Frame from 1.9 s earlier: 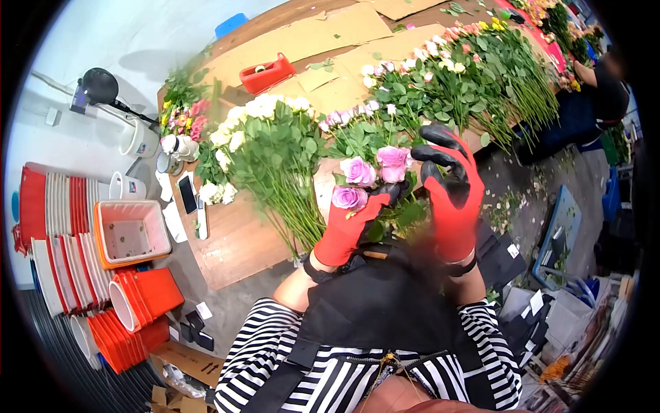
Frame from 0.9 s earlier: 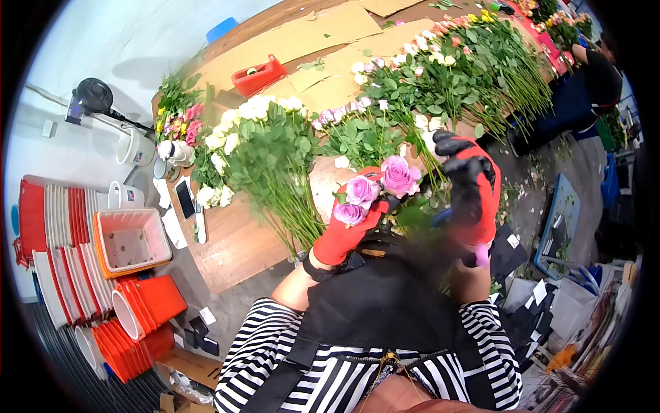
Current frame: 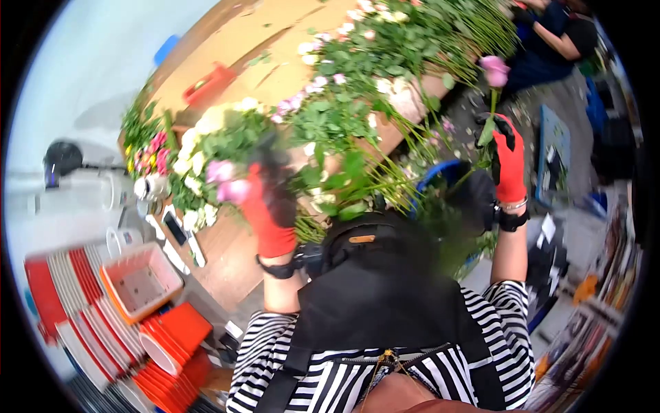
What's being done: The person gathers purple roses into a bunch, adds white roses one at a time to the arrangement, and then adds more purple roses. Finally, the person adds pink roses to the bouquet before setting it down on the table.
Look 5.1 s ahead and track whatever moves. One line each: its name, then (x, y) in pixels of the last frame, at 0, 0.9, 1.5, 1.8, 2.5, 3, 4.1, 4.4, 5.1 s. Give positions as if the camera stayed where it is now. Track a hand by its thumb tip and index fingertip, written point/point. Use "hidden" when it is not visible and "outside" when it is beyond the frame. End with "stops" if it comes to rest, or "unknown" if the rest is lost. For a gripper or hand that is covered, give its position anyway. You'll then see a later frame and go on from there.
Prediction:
bunch of purple roses: (294, 188) (287, 198) (298, 164) (313, 182) (321, 169) (319, 160) (405, 46) (395, 49) (395, 49)
single purple rose: (491, 116) (349, 118) hidden hidden hidden hidden hidden hidden hidden
left hand: (280, 169)/(274, 146) (255, 172)/(265, 152) (289, 167)/(276, 139) (312, 200)/(312, 186) (311, 177)/(300, 162) (265, 145)/(290, 144) (279, 194)/(289, 182) (282, 206)/(277, 195) (265, 207)/(268, 199)
right hand: (493, 131)/(488, 120) (351, 149)/(361, 138) (370, 187)/(365, 172) (371, 192)/(362, 175) (370, 190)/(362, 173) (361, 207)/(357, 169) (418, 85)/(428, 74) (366, 115)/(369, 96) (261, 185)/(267, 172)

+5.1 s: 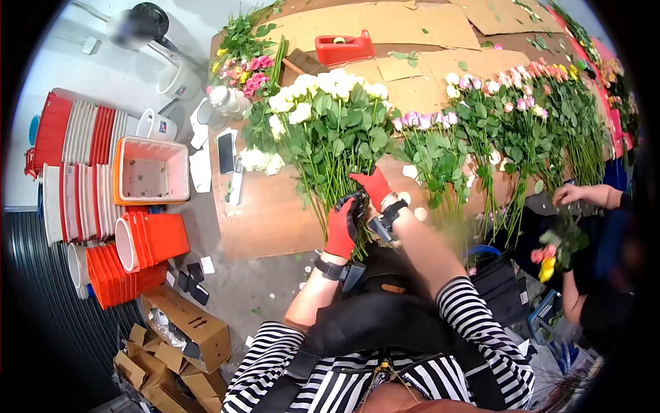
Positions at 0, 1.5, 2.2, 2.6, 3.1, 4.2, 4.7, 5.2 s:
bunch of white roses: hidden (427, 169) (437, 178) (465, 177) (449, 189) (463, 231) (455, 237) (456, 240)
left hand: (352, 202)/(358, 196) (393, 187)/(400, 171) (434, 194)/(442, 175) (407, 161)/(416, 138) (449, 204)/(454, 196) (455, 243)/(462, 222) (451, 250)/(453, 215) (445, 243)/(455, 223)
right hand: (353, 176)/(361, 165) (447, 238)/(446, 224) (451, 256)/(454, 231) (477, 240)/(482, 222) (453, 249)/(458, 238) (514, 228)/(518, 216) (495, 281)/(531, 236) (505, 240)/(510, 220)

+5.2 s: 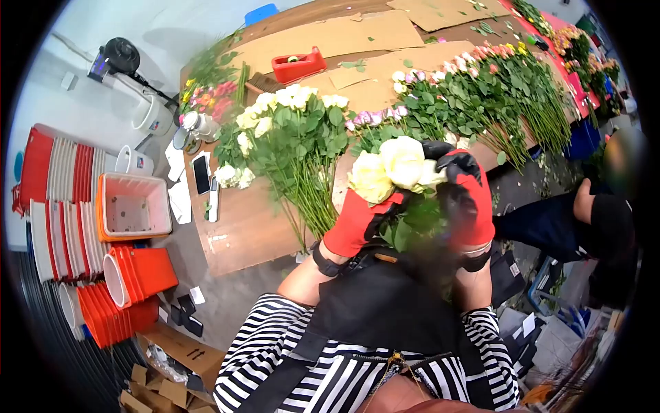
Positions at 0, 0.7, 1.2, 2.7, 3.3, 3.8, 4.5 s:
bunch of white roses: (400, 191) (396, 178) (372, 165) (400, 164) (426, 150) (437, 124) (428, 126)
left hand: (391, 196)/(395, 176) (399, 185)/(379, 149) (375, 187)/(363, 160) (408, 150)/(386, 121) (424, 127)/(422, 110) (393, 129)/(397, 123) (325, 194)/(315, 182)
right hand: (446, 180)/(446, 162) (440, 196)/(451, 158) (399, 240)/(408, 188) (499, 150)/(508, 143) (482, 166)/(494, 147) (450, 167)/(456, 156) (364, 190)/(365, 178)

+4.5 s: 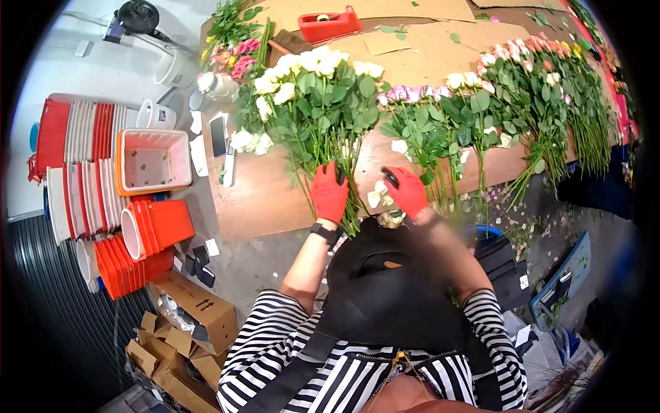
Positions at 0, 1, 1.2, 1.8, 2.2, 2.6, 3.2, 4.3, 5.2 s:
single white rose: hidden (401, 147) (386, 170) (424, 230) (430, 231) (432, 240) (394, 200) (519, 107) hidden
left hand: (344, 178)/(335, 163) (358, 166)/(363, 133) (375, 191)/(374, 164) (405, 236)/(399, 206) (397, 238)/(410, 211) (407, 238)/(401, 214) (366, 202)/(361, 182) (364, 172)/(366, 164) (380, 161)/(375, 162)
right hand: (389, 179)/(391, 166) (398, 222)/(397, 207) (406, 232)/(404, 215) (439, 237)/(459, 225) (491, 227)/(488, 203) (450, 259)/(476, 237) (462, 277)/(472, 258) (515, 183)/(520, 167) (425, 186)/(436, 175)

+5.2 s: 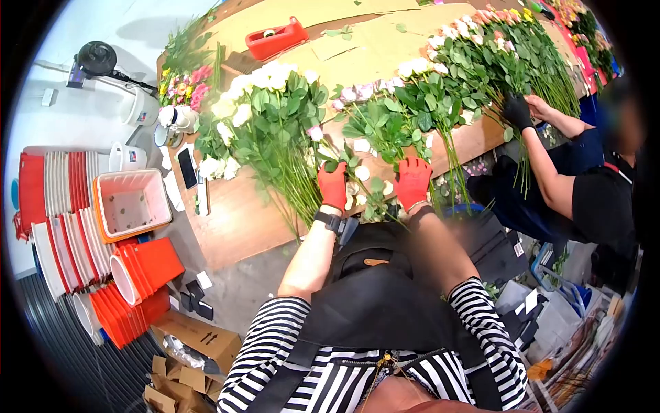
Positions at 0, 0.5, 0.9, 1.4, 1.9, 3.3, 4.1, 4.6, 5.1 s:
bunch of purple roses: (387, 132) (379, 127) (375, 131) (370, 136) (376, 187) (366, 210) (387, 167) (379, 162) (304, 139)
left hand: (344, 162)/(340, 164) (342, 156)/(342, 149) (337, 131)/(350, 121) (346, 137)/(352, 123) (382, 211)/(369, 174) (373, 228)/(369, 191) (365, 193)/(358, 171) (375, 177)/(372, 160) (258, 126)/(269, 108)
right hand: (394, 178)/(402, 164) (403, 173)/(404, 158) (411, 196)/(411, 179) (412, 199)/(415, 181) (411, 216)/(410, 199) (397, 232)/(402, 199) (402, 201)/(408, 180) (394, 191)/(404, 168) (421, 225)/(424, 204)

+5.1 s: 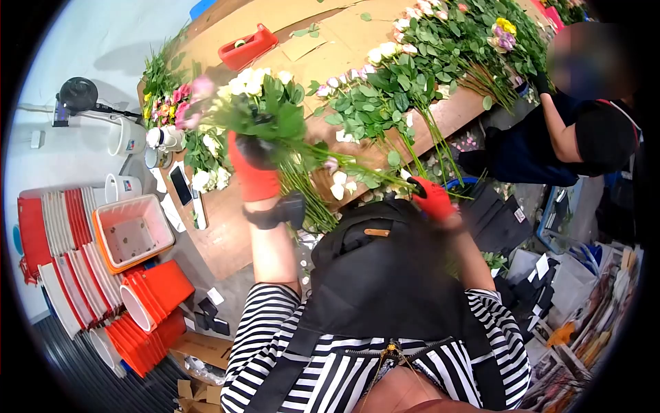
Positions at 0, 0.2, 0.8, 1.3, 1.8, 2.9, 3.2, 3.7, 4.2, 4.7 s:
bunch of purple roses: (284, 134) (261, 143) (381, 94) (419, 80) (414, 69) stops
bunch of white roses: hidden hidden hidden hidden hidden (238, 118) (281, 150) (341, 188) (337, 184) (347, 182)
left hand: (237, 126)/(245, 108) (247, 127)/(242, 114) (338, 77)/(355, 67) (301, 162)/(313, 154) (281, 193)/(267, 188) (238, 173)/(235, 161) (269, 174)/(255, 150) (336, 207)/(325, 164) (336, 190)/(333, 166) (353, 195)/(341, 162)
right hand: (413, 202)/(413, 181) (426, 211)/(439, 158) (433, 168)/(435, 149) (439, 132)/(444, 126) (373, 150)/(375, 130) (296, 156)/(289, 146) (351, 196)/(346, 181) (368, 187)/(366, 150) (420, 176)/(410, 152) (390, 177)/(395, 148)

